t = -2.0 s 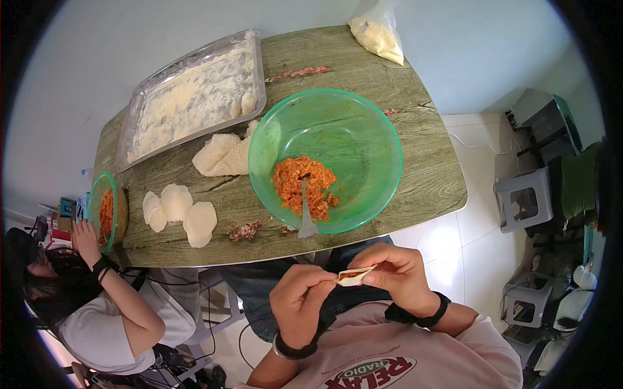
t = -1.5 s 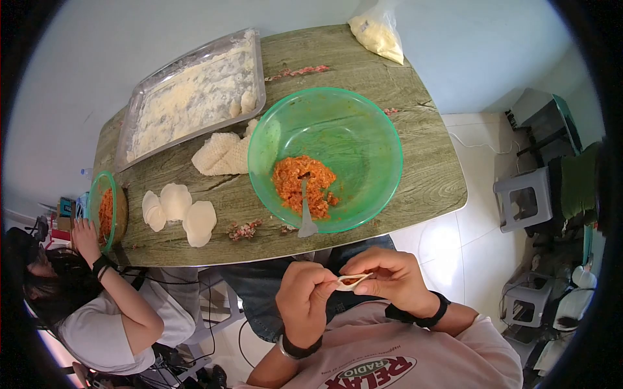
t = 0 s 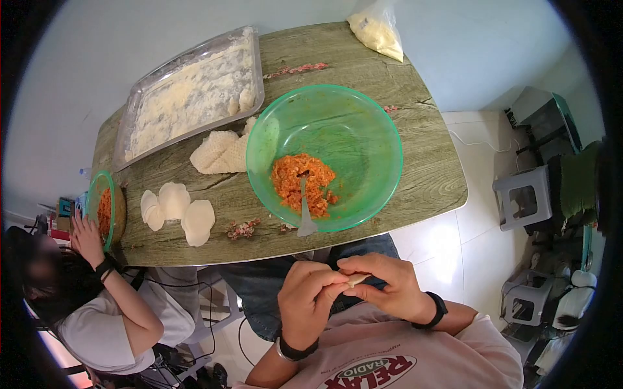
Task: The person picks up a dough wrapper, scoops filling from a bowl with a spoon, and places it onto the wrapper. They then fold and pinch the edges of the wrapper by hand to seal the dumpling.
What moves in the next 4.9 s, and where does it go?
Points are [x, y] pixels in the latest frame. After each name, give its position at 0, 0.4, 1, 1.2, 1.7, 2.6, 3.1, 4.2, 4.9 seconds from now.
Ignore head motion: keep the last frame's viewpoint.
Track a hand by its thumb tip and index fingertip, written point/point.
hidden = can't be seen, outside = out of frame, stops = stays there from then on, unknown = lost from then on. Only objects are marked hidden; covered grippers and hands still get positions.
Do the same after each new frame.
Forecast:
folded dumpling: [355, 279] [355, 279] [354, 281] [346, 276] [336, 286] [315, 275] [341, 284] [335, 276] [341, 274]
left hand: [347, 284]/[339, 276] [347, 282]/[340, 278] [347, 281]/[341, 277] [346, 289]/[335, 268] [320, 290]/[345, 246] [296, 264]/[328, 255] [321, 267]/[355, 269] [338, 274]/[344, 255] [334, 279]/[331, 273]
right hand: [349, 291]/[344, 262] [347, 292]/[343, 262] [342, 293]/[338, 262] [349, 285]/[345, 255] [345, 281]/[331, 275] [350, 264]/[340, 246] [343, 262]/[319, 272] [364, 240]/[323, 247] [359, 245]/[321, 249]

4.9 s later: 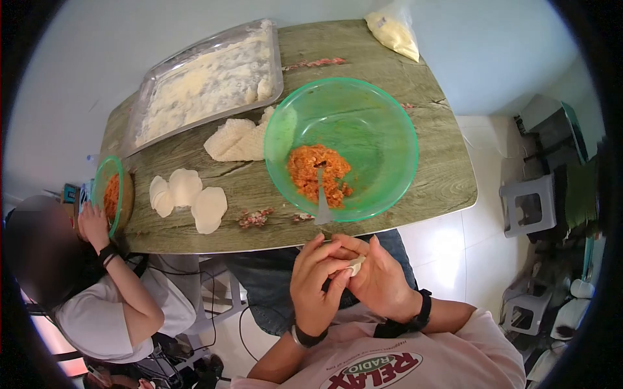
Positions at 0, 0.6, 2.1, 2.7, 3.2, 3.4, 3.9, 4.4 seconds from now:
folded dumpling: [354, 265] [286, 249] [236, 100] stops
left hand: [347, 270]/[345, 264] [270, 251]/[274, 244] [230, 105]/[230, 101] [214, 116]/[212, 111] [212, 208]/[201, 193] [210, 210]/[199, 196] [191, 187]/[179, 169] [193, 187]/[188, 172]
right hand: [375, 236]/[336, 239] [371, 245]/[341, 246] [421, 180]/[421, 178] [422, 180]/[421, 179] [422, 182]/[420, 182] stops

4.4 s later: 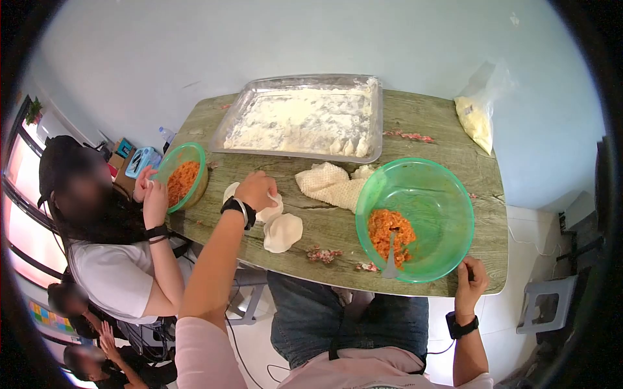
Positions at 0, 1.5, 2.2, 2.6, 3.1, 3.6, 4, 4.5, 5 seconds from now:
round dough wrapper: [272, 205] [262, 200] [344, 286] [354, 288] [356, 300] [360, 302] [359, 301] [362, 299] [381, 299]
metal spoon: [391, 254] [391, 254] [391, 254] [391, 248] [409, 233] [401, 230] [416, 239] [432, 238] [429, 251]
left hand: [272, 206]/[272, 192] [257, 194]/[259, 193] [322, 283]/[334, 266] [339, 292]/[349, 278] [349, 300]/[359, 289] [355, 302]/[363, 290] [355, 301]/[363, 290] [356, 299]/[364, 288] [370, 299]/[381, 286]
right hand: [463, 264]/[463, 264] [461, 264]/[462, 264] [455, 276]/[460, 267] [392, 283]/[391, 267] [415, 239]/[416, 234] [412, 239]/[412, 234] [427, 234]/[429, 230] [446, 235]/[443, 237] [443, 249]/[439, 250]

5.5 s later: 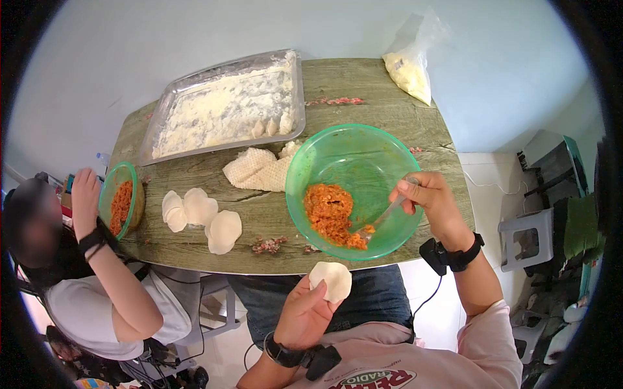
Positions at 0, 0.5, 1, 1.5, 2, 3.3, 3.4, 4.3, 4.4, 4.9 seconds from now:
round dough wrapper: [331, 281] [340, 258] [341, 250] [345, 257] [345, 265] [336, 270] [336, 271] [351, 279] stops
metal spoon: [388, 211] [392, 228] [380, 258] [386, 266] [384, 288] [384, 234] [386, 233] [388, 269] [392, 269] [387, 284]
left hand: [321, 282]/[331, 264] [314, 255]/[339, 237] [298, 249]/[338, 238] [318, 265]/[340, 245] [317, 263]/[340, 244] [311, 268]/[333, 253] [311, 268]/[333, 253] [327, 269]/[351, 260] [326, 271]/[350, 260] unknown
right hand: [400, 182]/[395, 202] [437, 199]/[419, 213] [408, 295]/[406, 279] [420, 290]/[415, 274] [425, 294]/[416, 281] [405, 228]/[400, 230] [410, 223]/[402, 228] [427, 272]/[417, 266] [429, 278]/[420, 270] [412, 305]/[409, 291]

